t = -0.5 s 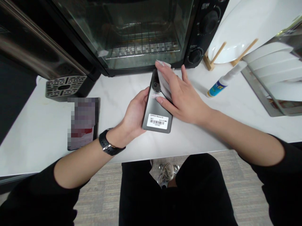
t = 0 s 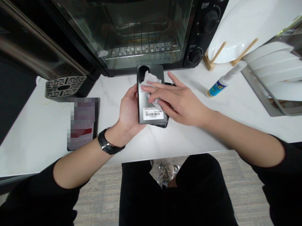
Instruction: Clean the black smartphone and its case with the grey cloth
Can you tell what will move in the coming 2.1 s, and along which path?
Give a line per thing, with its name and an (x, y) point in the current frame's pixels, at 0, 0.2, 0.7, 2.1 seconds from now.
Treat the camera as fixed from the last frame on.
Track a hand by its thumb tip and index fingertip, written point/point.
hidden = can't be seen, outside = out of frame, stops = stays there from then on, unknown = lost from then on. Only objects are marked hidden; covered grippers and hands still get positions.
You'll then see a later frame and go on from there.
black smartphone: (152, 95) (157, 98) (151, 93) (154, 95)
grey cloth: (152, 87) (162, 75) (145, 105) (152, 90)
left hand: (141, 84)/(151, 82) (148, 85)/(158, 82) (142, 84)/(159, 83) (143, 86)/(154, 84)
right hand: (162, 102)/(146, 105) (166, 90)/(150, 85) (153, 124)/(140, 123) (157, 107)/(142, 101)

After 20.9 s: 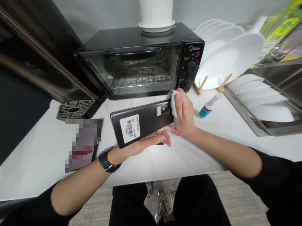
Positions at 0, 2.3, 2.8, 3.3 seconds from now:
black smartphone: (143, 120) (156, 123) stops
grey cloth: (174, 102) (160, 109) (159, 115) (160, 107)
left hand: (168, 137)/(175, 146) (162, 127)/(162, 115) stops
right hand: (177, 96)/(172, 106) (169, 114)/(152, 106) (168, 119)/(151, 110) (168, 115)/(153, 106)

